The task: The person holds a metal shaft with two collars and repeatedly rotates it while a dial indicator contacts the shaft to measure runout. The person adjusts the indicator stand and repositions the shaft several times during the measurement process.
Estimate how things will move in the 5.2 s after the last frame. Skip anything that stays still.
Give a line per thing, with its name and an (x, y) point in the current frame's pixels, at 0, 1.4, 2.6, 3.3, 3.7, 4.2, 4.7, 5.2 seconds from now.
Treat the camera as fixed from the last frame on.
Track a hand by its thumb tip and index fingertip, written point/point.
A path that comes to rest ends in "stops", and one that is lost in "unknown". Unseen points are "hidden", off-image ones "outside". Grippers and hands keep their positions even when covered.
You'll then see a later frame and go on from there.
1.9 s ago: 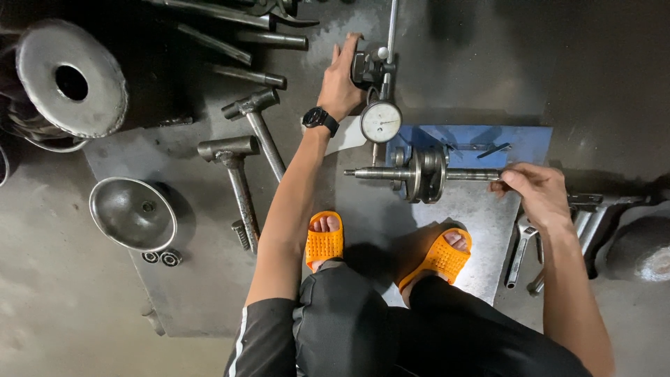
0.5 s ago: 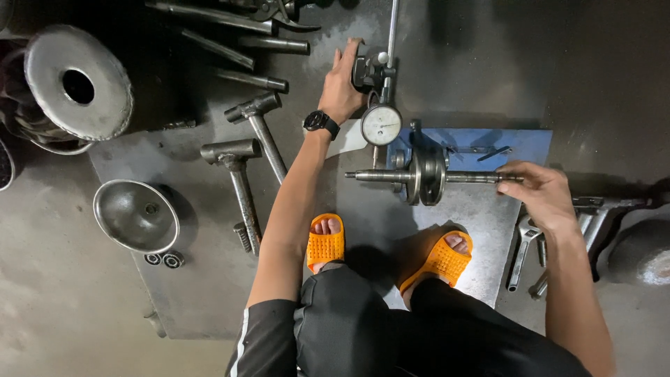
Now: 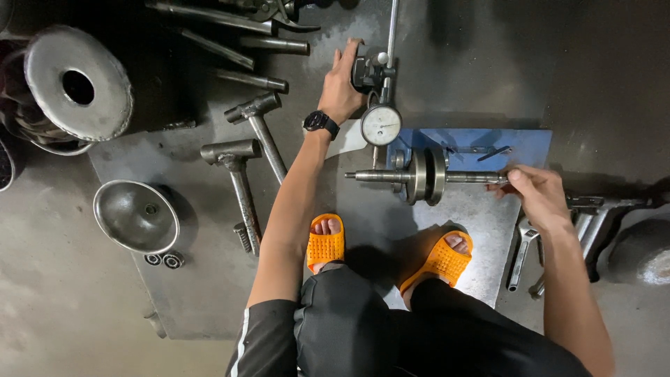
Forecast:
right hand: (509, 174)/(495, 181) (511, 179)/(499, 171) (505, 182)/(497, 174) (500, 180)/(499, 183) (498, 191)/(500, 172) (495, 191)/(502, 171) (494, 190)/(501, 170) (500, 181)/(498, 177)

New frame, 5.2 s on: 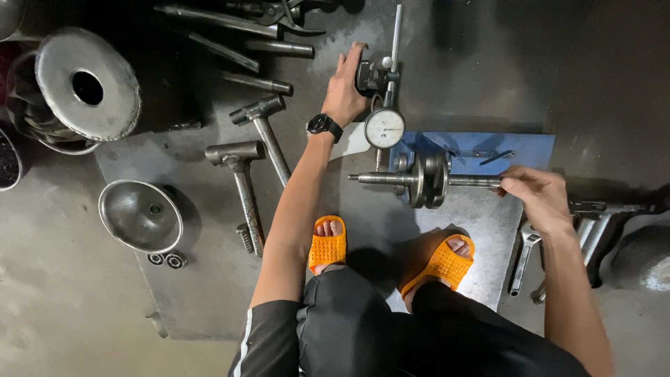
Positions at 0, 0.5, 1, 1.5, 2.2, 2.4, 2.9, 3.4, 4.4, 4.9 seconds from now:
steel crankshaft with two round collars: (429, 180) (429, 179) (429, 182) (551, 296) outside outside outside outside (435, 209) (429, 190)
left hand: (371, 93)/(366, 46) (368, 104)/(348, 51) (377, 182)/(380, 185) (497, 218)/(538, 232) outside (664, 254)/(639, 219) (594, 226)/(568, 202) outside (382, 214)/(385, 218) (378, 194)/(378, 190)
right hand: (503, 185)/(501, 181) (501, 178)/(503, 173) (501, 180)/(502, 194) (536, 289)/(521, 291) outside outside outside outside (481, 215)/(482, 203) (469, 197)/(469, 189)

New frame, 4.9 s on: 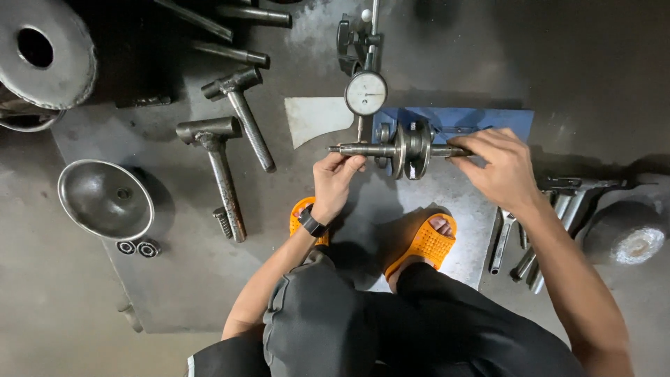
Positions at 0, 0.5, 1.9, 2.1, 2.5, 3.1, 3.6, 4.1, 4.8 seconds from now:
steel crankshaft with two round collars: (412, 150) (411, 152) (411, 151) (411, 153) (411, 152) (411, 153) (411, 152) (412, 151) (451, 195)
left hand: (361, 156)/(361, 153) (365, 187)/(368, 171) (366, 190)/(369, 176) (366, 190)/(370, 177) (366, 190)/(369, 178) (365, 188)/(369, 177) (365, 189)/(370, 177) (369, 165)/(368, 152) (408, 163)/(433, 149)
right hand: (452, 155)/(453, 146) (499, 147)/(486, 145) (493, 143)/(480, 162) (487, 155)/(483, 153) (482, 165)/(486, 145) (497, 142)/(481, 163) (484, 164)/(485, 147) (482, 164)/(486, 146) (506, 254)/(519, 237)

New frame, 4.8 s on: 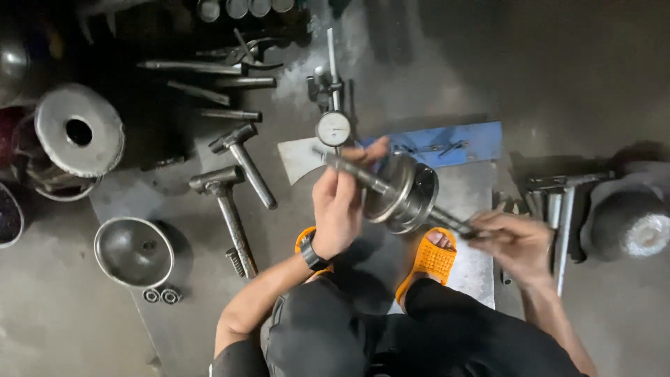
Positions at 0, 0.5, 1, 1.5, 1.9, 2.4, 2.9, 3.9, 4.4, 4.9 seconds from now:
steel crankshaft with two round collars: (403, 195) (552, 233) outside outside (651, 224) (429, 194) (381, 182) (380, 173) stops
left hand: (347, 169)/(366, 156) (623, 204)/(621, 193) (505, 189)/(504, 170) (432, 164)/(416, 156) (523, 214)/(532, 198) (371, 216)/(366, 198) (345, 199)/(341, 194) (347, 199)/(344, 191) (350, 215)/(352, 205) (350, 217)/(353, 207)
right hand: (476, 246)/(482, 227) (527, 278)/(544, 178) outside outside (629, 242)/outside (476, 196)/(479, 179) (421, 180)/(417, 168) (443, 160)/(439, 145) (446, 171)/(441, 175) (443, 179)/(445, 160)

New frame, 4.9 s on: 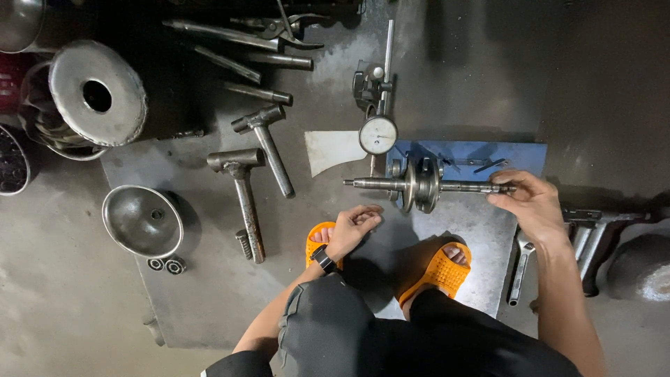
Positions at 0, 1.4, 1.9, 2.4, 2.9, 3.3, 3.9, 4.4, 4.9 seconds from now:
steel crankshaft with two round collars: (423, 184) (424, 193) (425, 287) (426, 271) (434, 223) (422, 201) (422, 186) stops
left hand: (379, 221)/(382, 210) (371, 203)/(369, 190) (311, 188)/(324, 173) (397, 200)/(448, 246) (384, 236)/(381, 225) (388, 209)/(383, 199) (387, 192)/(381, 184) (376, 220)/(378, 205) (377, 219)/(381, 208)
right hand: (490, 200)/(496, 180) (420, 168)/(430, 162) (450, 324)/(470, 318) (527, 248)/(581, 203) (490, 236)/(492, 213) (470, 204)/(469, 194) (461, 192)/(460, 181) (474, 186)/(466, 195) (475, 198)/(468, 179)

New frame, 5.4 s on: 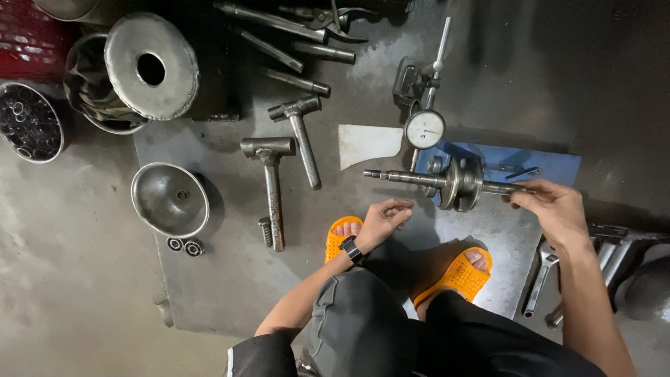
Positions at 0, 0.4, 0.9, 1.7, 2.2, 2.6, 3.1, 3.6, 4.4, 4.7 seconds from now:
right hand: (512, 201)/(513, 186) (519, 191)/(509, 191) (523, 188)/(509, 191) (510, 201)/(511, 185) (512, 196)/(507, 189) (521, 183)/(506, 193) (519, 192)/(506, 178) (508, 205)/(511, 176) (520, 187)/(507, 188) (510, 201)/(509, 188)

